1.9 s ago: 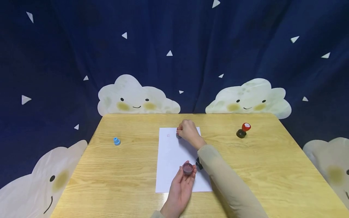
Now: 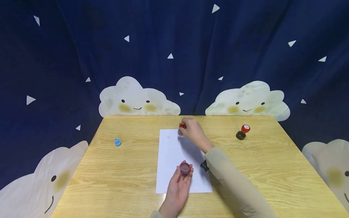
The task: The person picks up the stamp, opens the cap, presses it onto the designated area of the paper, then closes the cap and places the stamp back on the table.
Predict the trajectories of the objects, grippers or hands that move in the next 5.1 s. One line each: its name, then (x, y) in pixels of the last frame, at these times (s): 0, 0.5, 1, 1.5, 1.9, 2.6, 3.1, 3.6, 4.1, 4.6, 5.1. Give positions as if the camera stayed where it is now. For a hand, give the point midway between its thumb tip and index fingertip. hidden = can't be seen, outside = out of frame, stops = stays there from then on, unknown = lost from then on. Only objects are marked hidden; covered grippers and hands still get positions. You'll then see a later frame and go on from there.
small red stamp with gray base: (182, 129) (182, 133) (178, 149) (178, 152) (178, 153) (176, 153) (172, 149) (161, 142) (145, 138) (136, 136) (134, 140)
translucent gray stamp cap: (185, 168) (180, 163) (176, 159) (176, 158) (176, 159) (174, 159) (172, 154) (161, 147) (146, 142) (136, 140) (134, 144)
left hand: (184, 164) (179, 159) (175, 154) (174, 154) (175, 154) (174, 153) (170, 150) (161, 143) (144, 143) (130, 146) (128, 151)
right hand: (183, 127) (183, 132) (179, 147) (179, 151) (180, 153) (175, 151) (170, 148) (161, 141) (144, 137) (135, 134) (133, 138)

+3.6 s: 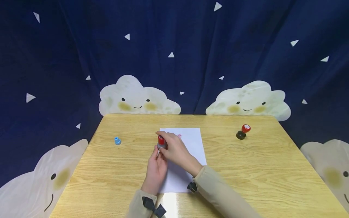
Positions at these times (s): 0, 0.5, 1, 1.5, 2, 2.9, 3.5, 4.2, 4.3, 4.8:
small red stamp with gray base: (161, 142) (145, 137) (136, 135) (133, 139) stops
translucent gray stamp cap: (161, 147) (145, 141) (136, 139) (134, 143) stops
left hand: (161, 142) (144, 142) (130, 145) (128, 150) (131, 151) (156, 145) (187, 141) (217, 136) (219, 136) (224, 137)
right hand: (161, 140) (144, 136) (135, 133) (133, 137) (135, 138) (155, 131) (189, 130) (233, 124) (238, 123) (243, 128)

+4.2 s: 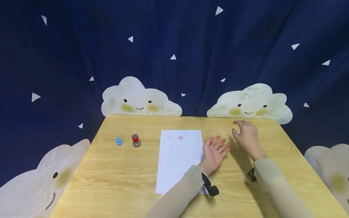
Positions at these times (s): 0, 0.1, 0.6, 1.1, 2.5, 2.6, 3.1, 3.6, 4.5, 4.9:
large red and black stamp: (245, 133) (245, 133) (245, 132) (244, 133) (237, 143) (235, 144) (222, 151) (206, 167) (196, 164) (197, 145)
black round stamp cap: (241, 138) (241, 138) (241, 138) (240, 138) (231, 149) (229, 150) (218, 158) (202, 174) (193, 175) (192, 174)
left hand: (218, 137) (220, 138) (224, 139) (226, 138) (226, 145) (224, 147) (213, 155) (200, 167) (191, 170) (190, 169)
right hand: (234, 126) (239, 125) (244, 130) (245, 131) (234, 143) (232, 143) (219, 151) (203, 167) (195, 161) (196, 144)

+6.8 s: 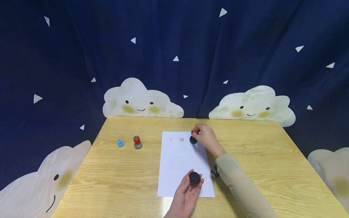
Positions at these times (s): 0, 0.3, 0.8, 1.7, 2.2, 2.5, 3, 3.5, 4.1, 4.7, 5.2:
large red and black stamp: (195, 136) (194, 135) (194, 135) (193, 136) (193, 136) (194, 136) (194, 136) (196, 132) (190, 145) (185, 160) (186, 162)
black round stamp cap: (195, 178) (195, 178) (195, 178) (194, 178) (192, 177) (192, 176) (193, 177) (190, 176) (185, 169) stops
left hand: (192, 172) (193, 173) (193, 173) (192, 172) (190, 172) (190, 171) (191, 172) (188, 171) (183, 165) stops
right hand: (195, 133) (195, 135) (195, 135) (194, 134) (194, 135) (194, 134) (195, 136) (197, 131) (192, 145) (187, 159) (187, 161)

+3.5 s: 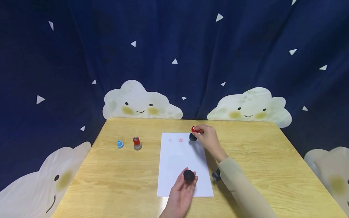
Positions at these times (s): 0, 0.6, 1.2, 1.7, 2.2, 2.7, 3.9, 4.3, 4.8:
large red and black stamp: (194, 133) (189, 145) (184, 159) (184, 161) (185, 161) (186, 162) (185, 162) (182, 160) (169, 155)
black round stamp cap: (189, 176) (184, 168) (183, 169) (182, 169) (182, 169) (183, 170) (182, 170) (181, 168) (169, 162)
left hand: (187, 171) (182, 165) (180, 163) (180, 163) (181, 164) (180, 165) (180, 164) (178, 165) (168, 161)
right hand: (195, 132) (190, 145) (186, 159) (186, 161) (182, 159) (183, 162) (182, 162) (179, 161) (168, 154)

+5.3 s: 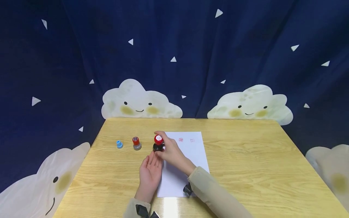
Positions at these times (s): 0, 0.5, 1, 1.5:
large red and black stamp: (159, 143) (150, 138) (149, 141) (150, 142)
black round stamp cap: (158, 150) (151, 145) (149, 147) (150, 148)
left hand: (153, 153) (143, 151) (142, 156) (144, 155)
right hand: (157, 142) (150, 138) (149, 141) (152, 140)

